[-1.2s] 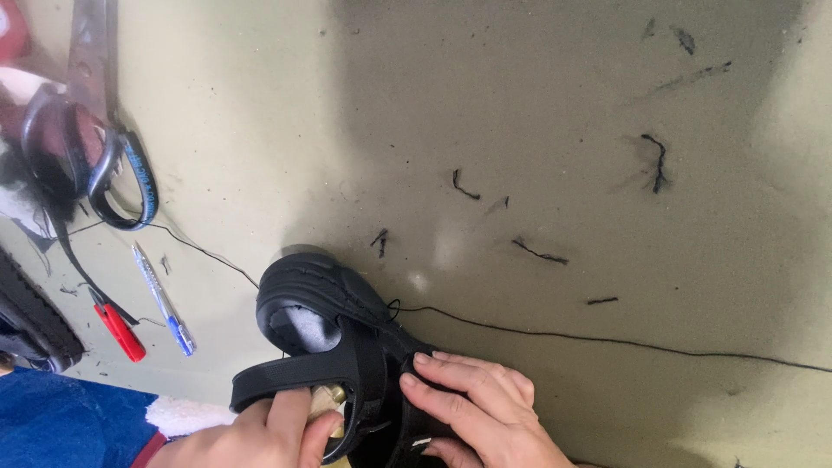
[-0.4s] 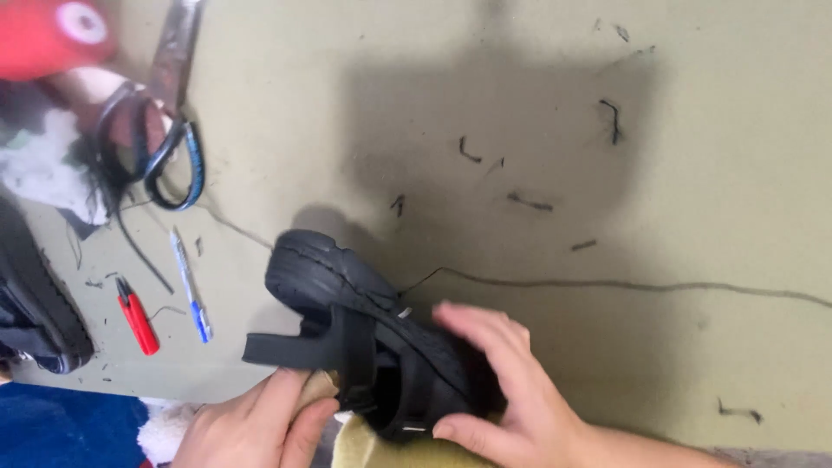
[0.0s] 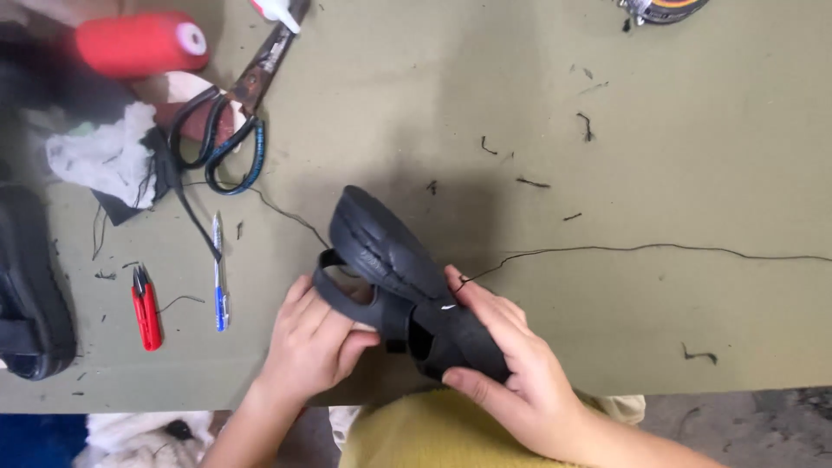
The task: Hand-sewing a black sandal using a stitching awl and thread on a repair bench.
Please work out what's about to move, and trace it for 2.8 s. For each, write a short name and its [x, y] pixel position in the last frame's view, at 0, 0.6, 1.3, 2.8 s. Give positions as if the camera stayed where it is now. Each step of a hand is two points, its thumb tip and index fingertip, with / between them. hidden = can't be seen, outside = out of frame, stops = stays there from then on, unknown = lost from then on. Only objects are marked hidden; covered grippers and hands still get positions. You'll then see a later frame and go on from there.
black sandal: [413, 294] [415, 306] [416, 197] [413, 187]
wooden-handled stitching awl: [363, 325] [368, 320] [367, 210] [356, 201]
left hand: [377, 335]/[367, 300] [368, 339]/[370, 320] [374, 226]/[373, 208] [357, 210]/[358, 177]
right hand: [448, 375]/[458, 284] [435, 395]/[457, 315] [428, 239]/[443, 173] [545, 310]/[598, 152]

